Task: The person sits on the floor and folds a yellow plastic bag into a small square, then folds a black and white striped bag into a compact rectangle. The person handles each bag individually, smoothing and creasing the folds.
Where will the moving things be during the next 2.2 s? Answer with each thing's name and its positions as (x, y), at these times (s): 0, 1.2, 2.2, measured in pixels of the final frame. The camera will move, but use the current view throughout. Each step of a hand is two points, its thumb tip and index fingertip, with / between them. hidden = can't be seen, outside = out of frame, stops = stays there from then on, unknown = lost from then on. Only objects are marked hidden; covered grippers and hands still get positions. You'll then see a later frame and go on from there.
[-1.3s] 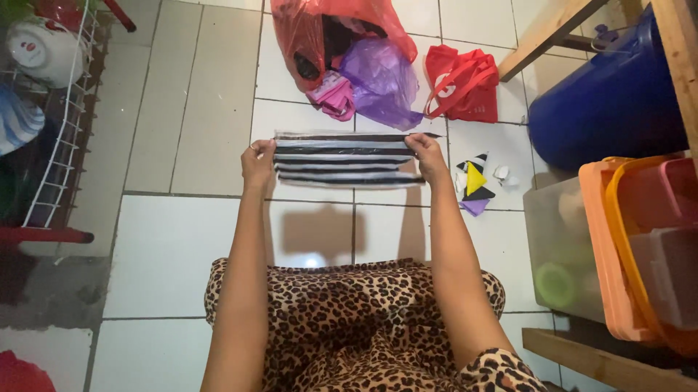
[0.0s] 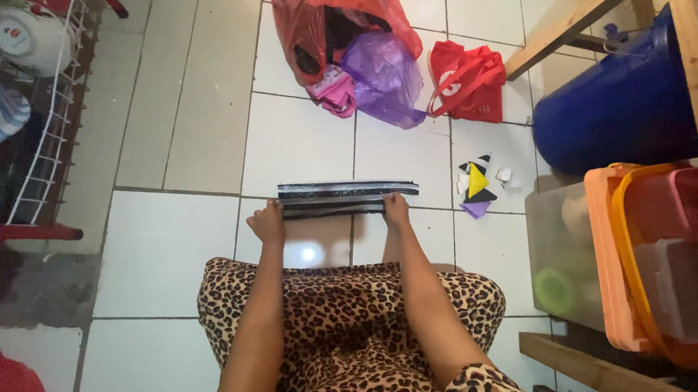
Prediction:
left hand: (280, 205)/(276, 205) (313, 222)/(303, 192) (310, 199)/(309, 195)
right hand: (384, 194)/(386, 198) (310, 208)/(314, 190) (390, 206)/(387, 198)

